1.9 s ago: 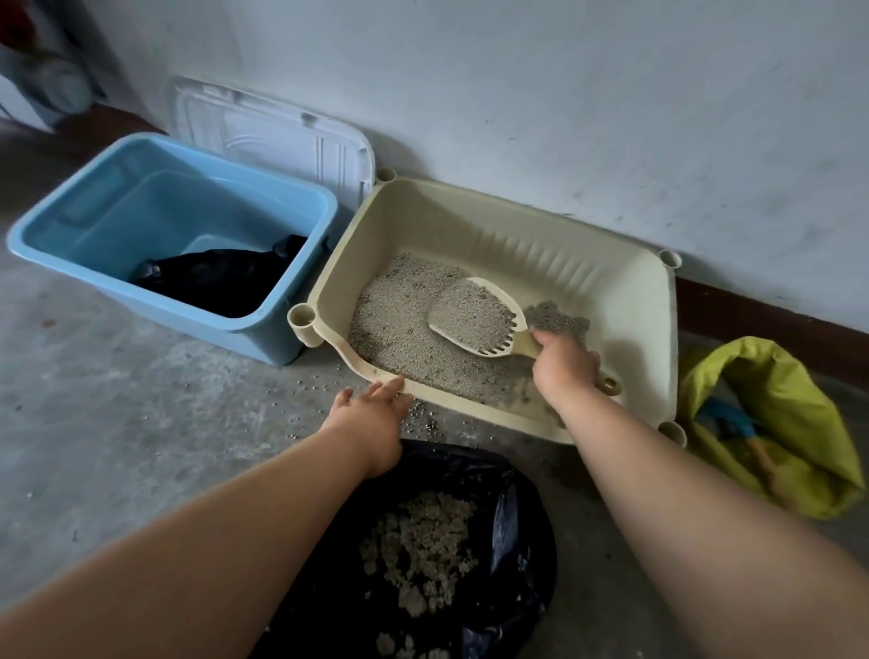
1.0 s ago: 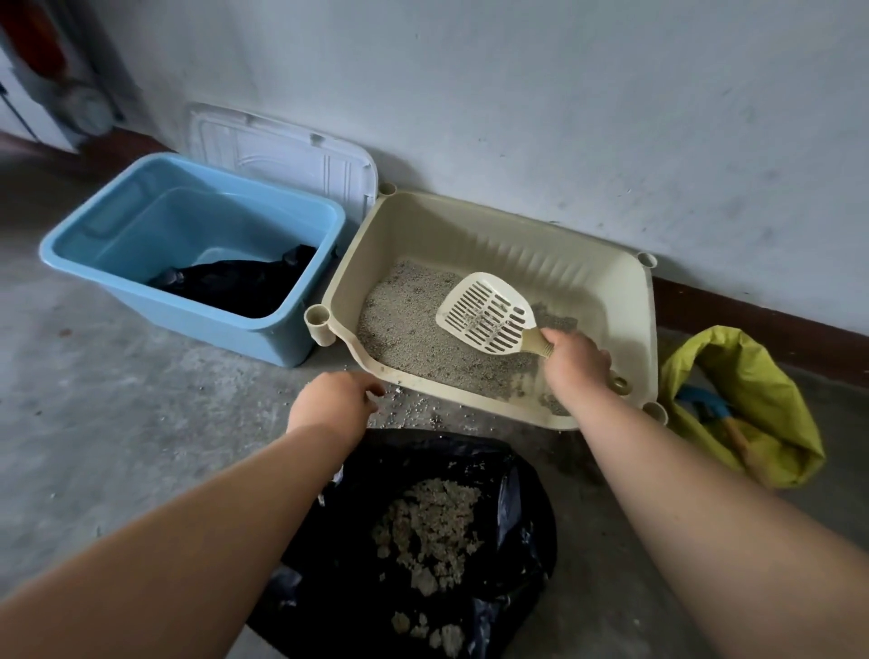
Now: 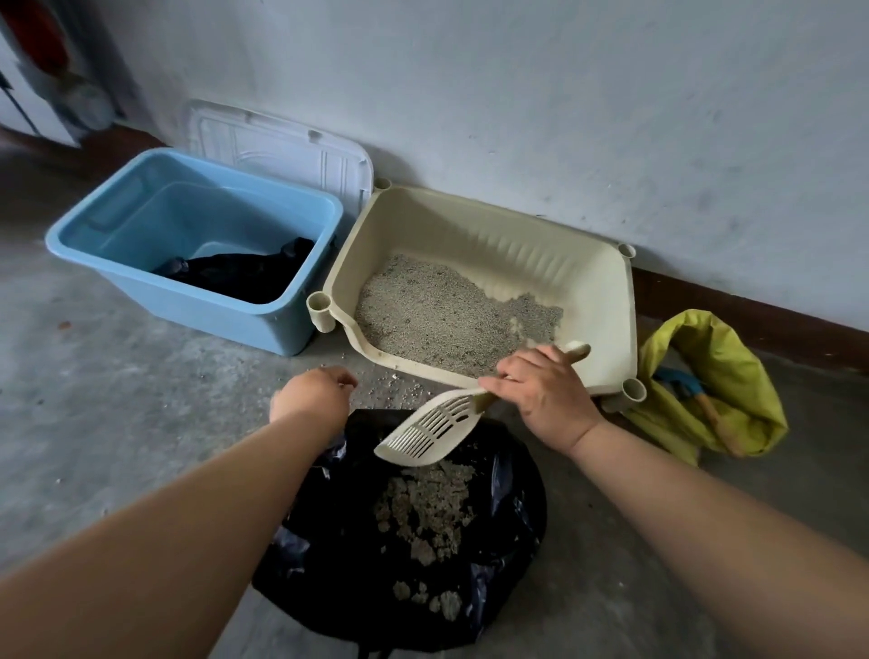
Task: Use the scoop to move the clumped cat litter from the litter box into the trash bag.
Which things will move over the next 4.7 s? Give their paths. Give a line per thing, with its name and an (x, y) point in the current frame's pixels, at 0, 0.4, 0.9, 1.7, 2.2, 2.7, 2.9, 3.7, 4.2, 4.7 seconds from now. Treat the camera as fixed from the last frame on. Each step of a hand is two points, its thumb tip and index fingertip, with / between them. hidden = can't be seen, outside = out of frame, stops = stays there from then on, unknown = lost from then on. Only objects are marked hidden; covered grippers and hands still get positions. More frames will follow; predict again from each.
beige slotted litter scoop: (454, 414) (490, 333) (419, 318) (410, 321) (428, 318) (448, 374) (439, 420) (493, 274) (431, 254) (421, 290)
left hand: (346, 389)/(356, 382) (341, 389)/(350, 351) (345, 302)/(355, 330) (346, 314)/(355, 332) (346, 315)/(353, 336) (338, 321)/(351, 352) (339, 333)/(348, 361) (342, 307)/(350, 333) stops
right hand: (505, 382)/(481, 384) (555, 344)/(528, 322) (452, 327)/(446, 329) (451, 359)/(445, 330) (473, 340)/(456, 331) (499, 384)/(481, 366) (502, 400)/(471, 395) (532, 269)/(529, 274) (452, 246)/(459, 249) (457, 326)/(456, 301)

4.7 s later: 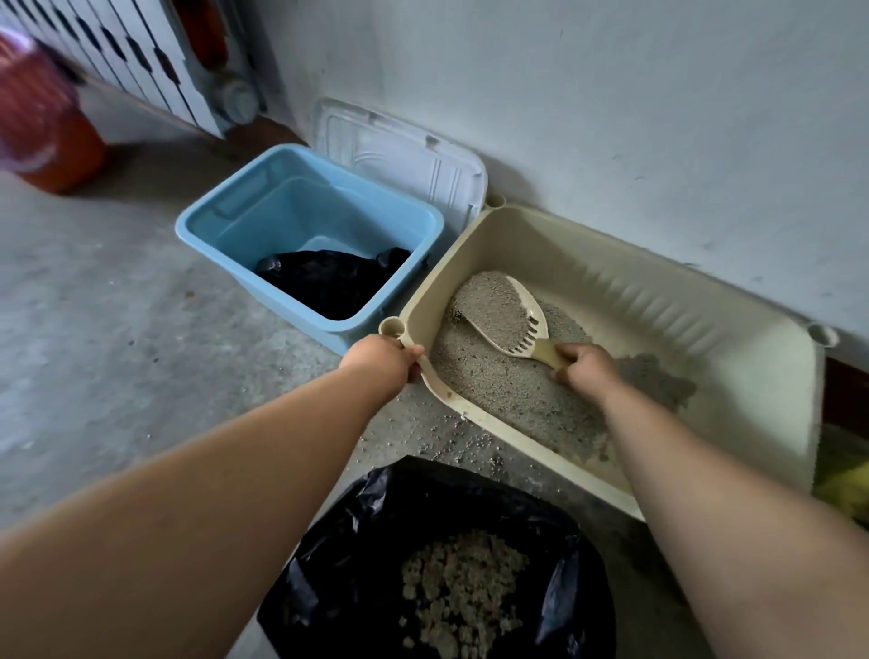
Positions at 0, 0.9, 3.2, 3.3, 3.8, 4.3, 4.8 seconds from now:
beige slotted litter scoop: (515, 326) (553, 329) hidden (513, 342) (511, 308) (564, 334) (657, 369)
right hand: (548, 379)/(555, 347) (594, 372)/(589, 340) unknown

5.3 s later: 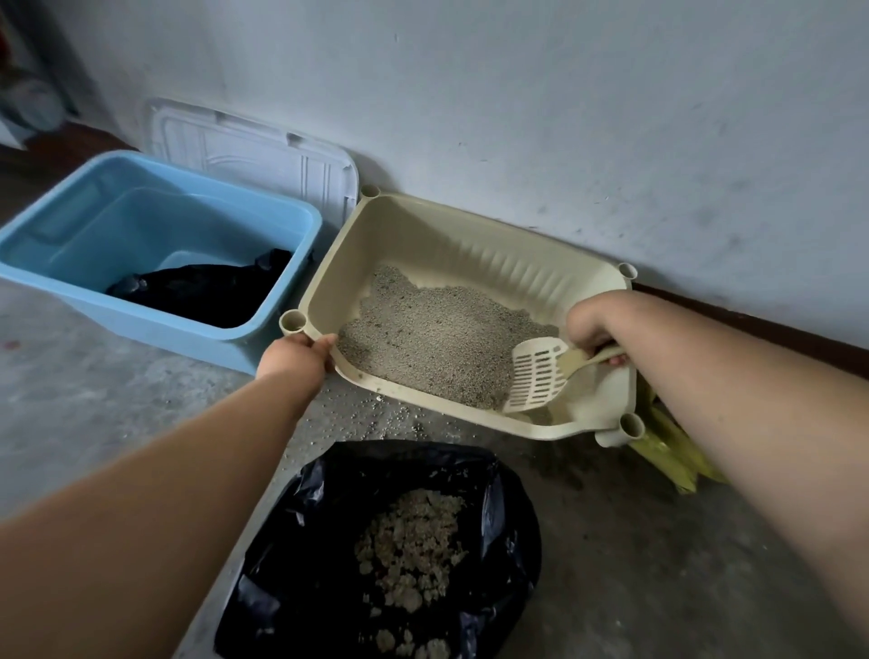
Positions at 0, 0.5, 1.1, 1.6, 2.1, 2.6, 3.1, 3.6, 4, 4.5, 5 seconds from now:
beige slotted litter scoop: (551, 368) (492, 381) (426, 330) (438, 350) (441, 347) (452, 345) (540, 285) (543, 323) (449, 321) (435, 320) (457, 333)
right hand: (596, 345)/(603, 357) (533, 383)/(529, 392) (462, 364)/(458, 352) (481, 383)/(475, 364) (484, 379)/(479, 361) (495, 380)/(488, 362) (574, 283)/(572, 287) (588, 311)/(584, 319) (474, 324)/(477, 330) (469, 348)/(462, 336) (498, 363)/(487, 346)

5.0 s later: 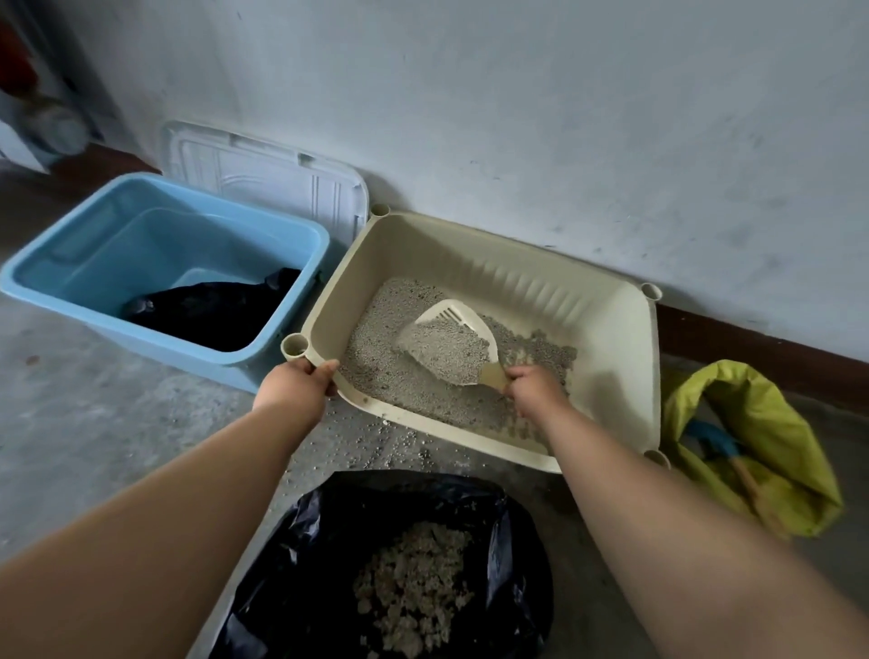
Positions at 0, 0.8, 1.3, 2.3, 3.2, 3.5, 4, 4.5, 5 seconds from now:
beige slotted litter scoop: (467, 356) (484, 354) (471, 356) (407, 373) (437, 362) (444, 366) (439, 424) (428, 551) (426, 517)
black plastic trash bag: (391, 573) (391, 573) (391, 573) (391, 573) (391, 573) (391, 573) (391, 573) (392, 598) (390, 597)
left hand: (331, 358)/(333, 384) (331, 358)/(334, 386) (331, 357)/(333, 385) (332, 357)/(332, 383) (332, 357)/(330, 381) (332, 357)/(332, 379) (338, 428)/(323, 431) (314, 504)/(312, 506) (319, 510)/(319, 499)
right hand: (510, 389)/(498, 370) (528, 384)/(513, 371) (525, 381)/(508, 380) (452, 406)/(441, 388) (487, 389)/(473, 374) (494, 389)/(476, 382) (492, 442)/(487, 413) (500, 539)/(478, 521) (498, 507)/(481, 479)

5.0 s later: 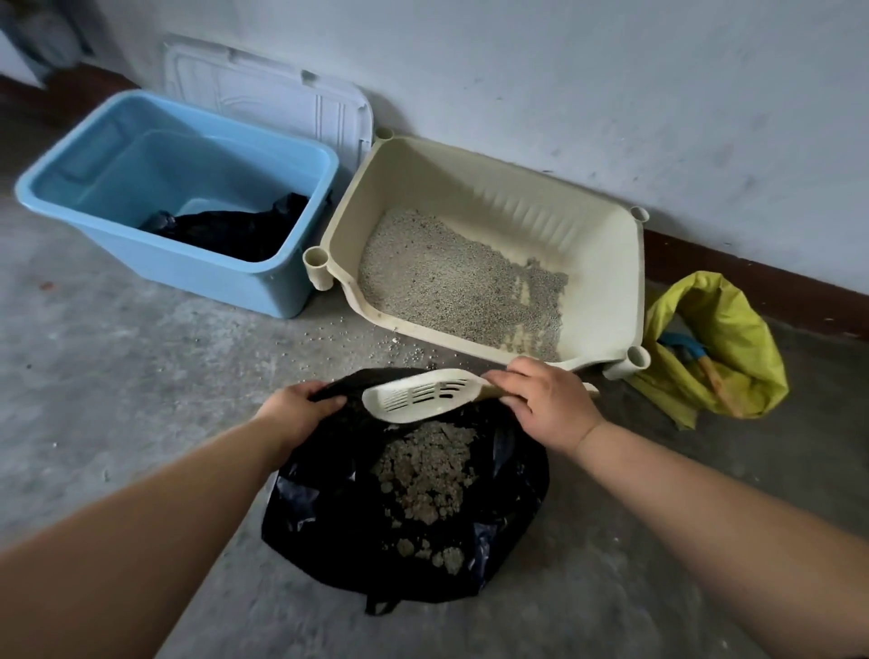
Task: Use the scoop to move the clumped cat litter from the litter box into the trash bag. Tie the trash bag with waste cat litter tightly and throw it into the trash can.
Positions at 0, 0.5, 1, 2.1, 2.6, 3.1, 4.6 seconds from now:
beige slotted litter scoop: (448, 390) (464, 273) (519, 303) (497, 300) stops
black plastic trash bag: (406, 484) (408, 486) (409, 484) (407, 405) (406, 354) (416, 325) (393, 361)
left hand: (347, 403)/(345, 396) (335, 393)/(340, 390) (339, 385)/(339, 387) (340, 341)/(336, 336) (333, 245)/(363, 252) (423, 320)/(417, 288) (395, 362)/(395, 345)
right hand: (504, 394)/(488, 374) (487, 332)/(494, 303) (504, 336)/(504, 322) (453, 290)/(441, 289) (446, 245)/(447, 254) (402, 193)/(374, 202) (399, 294)/(383, 298)

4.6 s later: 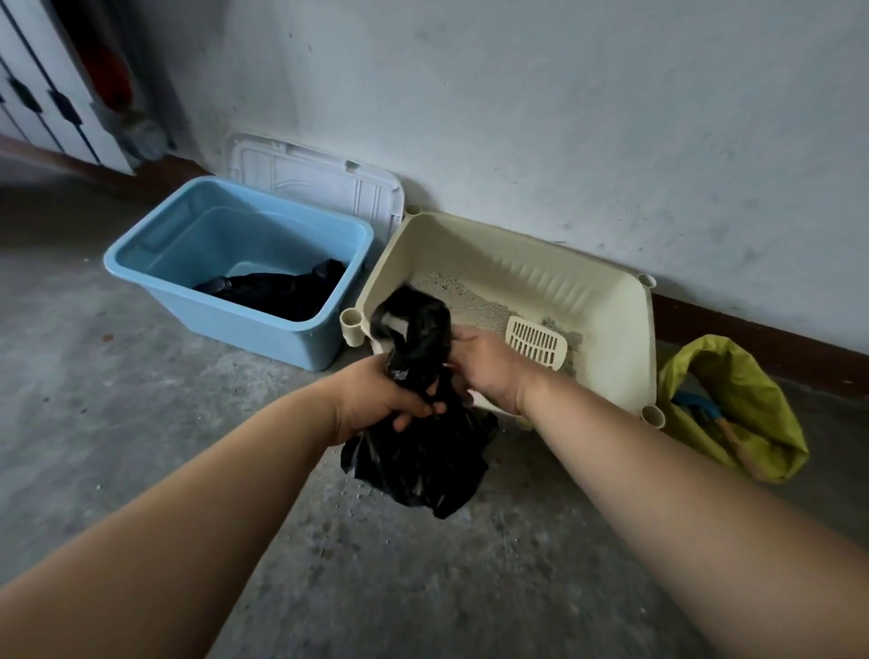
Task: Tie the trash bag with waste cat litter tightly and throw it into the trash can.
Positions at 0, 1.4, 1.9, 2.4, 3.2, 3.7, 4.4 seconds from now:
black plastic trash bag: (418, 414) (424, 372) (413, 380) (417, 390) (406, 409) (403, 400) (396, 396)
left hand: (424, 416)/(425, 401) (396, 314)/(410, 350) (361, 294)/(380, 333) (369, 343)/(376, 360) (398, 408)/(373, 370) (384, 378)/(370, 345) (384, 384)/(366, 337)
right hand: (429, 355)/(416, 358) (458, 261)/(470, 265) (437, 340)/(434, 331) (474, 324)/(477, 322) (404, 393)/(400, 368) (407, 390)/(392, 341) (432, 374)/(428, 357)

